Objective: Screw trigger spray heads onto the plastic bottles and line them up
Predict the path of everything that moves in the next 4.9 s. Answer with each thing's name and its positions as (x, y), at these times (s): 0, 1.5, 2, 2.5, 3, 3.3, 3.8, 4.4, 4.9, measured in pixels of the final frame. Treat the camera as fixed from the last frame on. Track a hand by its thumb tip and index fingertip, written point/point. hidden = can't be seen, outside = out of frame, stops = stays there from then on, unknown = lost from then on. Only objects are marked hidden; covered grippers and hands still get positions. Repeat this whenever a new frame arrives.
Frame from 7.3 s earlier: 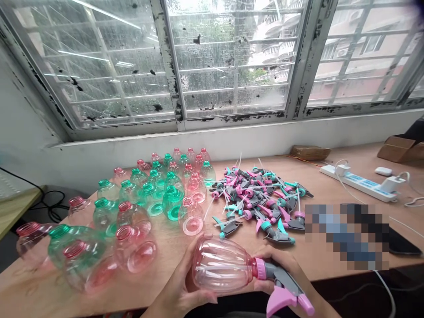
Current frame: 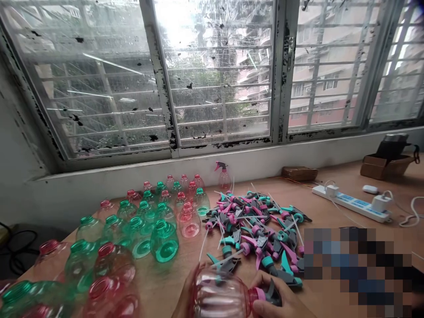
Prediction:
clear pink plastic bottle: (222, 296) (226, 300) (225, 304) stops
left hand: (209, 295)/(209, 259) outside/(202, 264) outside/(202, 265) outside/(203, 265) outside/(201, 263) outside/(199, 265) outside/(204, 265) outside/(204, 265) outside/(205, 268)

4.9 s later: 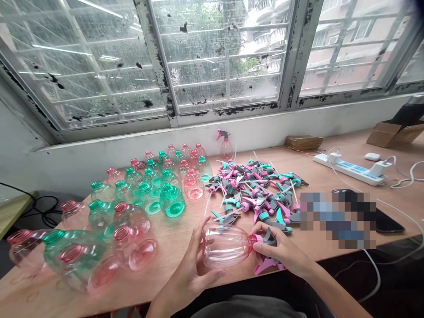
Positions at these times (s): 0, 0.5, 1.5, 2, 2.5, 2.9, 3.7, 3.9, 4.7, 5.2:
left hand: (223, 269)/(208, 220) (223, 273)/(204, 219) (220, 267)/(209, 221) (214, 256)/(205, 220) (218, 260)/(207, 219) (223, 267)/(209, 218) (216, 259)/(207, 219) (223, 270)/(204, 218) stops

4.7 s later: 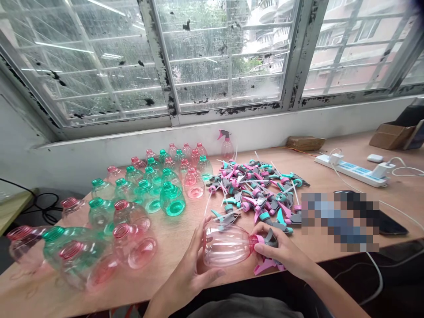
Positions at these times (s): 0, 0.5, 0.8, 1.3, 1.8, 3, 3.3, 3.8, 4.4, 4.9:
left hand: (223, 268)/(208, 217) (223, 270)/(204, 217) (221, 265)/(209, 218) (220, 267)/(205, 219) (222, 269)/(204, 217) (222, 269)/(205, 217) (217, 261)/(207, 219) (216, 260)/(207, 219) (215, 258)/(207, 219) (219, 263)/(206, 217)

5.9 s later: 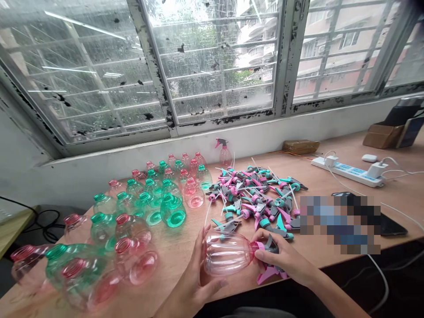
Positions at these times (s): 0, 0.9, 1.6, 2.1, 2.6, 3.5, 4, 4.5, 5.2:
left hand: (224, 277)/(206, 227) (221, 273)/(207, 228) (221, 273)/(205, 228) (222, 273)/(206, 227) (222, 275)/(209, 228) (218, 271)/(205, 228) (215, 268)/(206, 229) (219, 272)/(206, 228) (221, 274)/(206, 228)

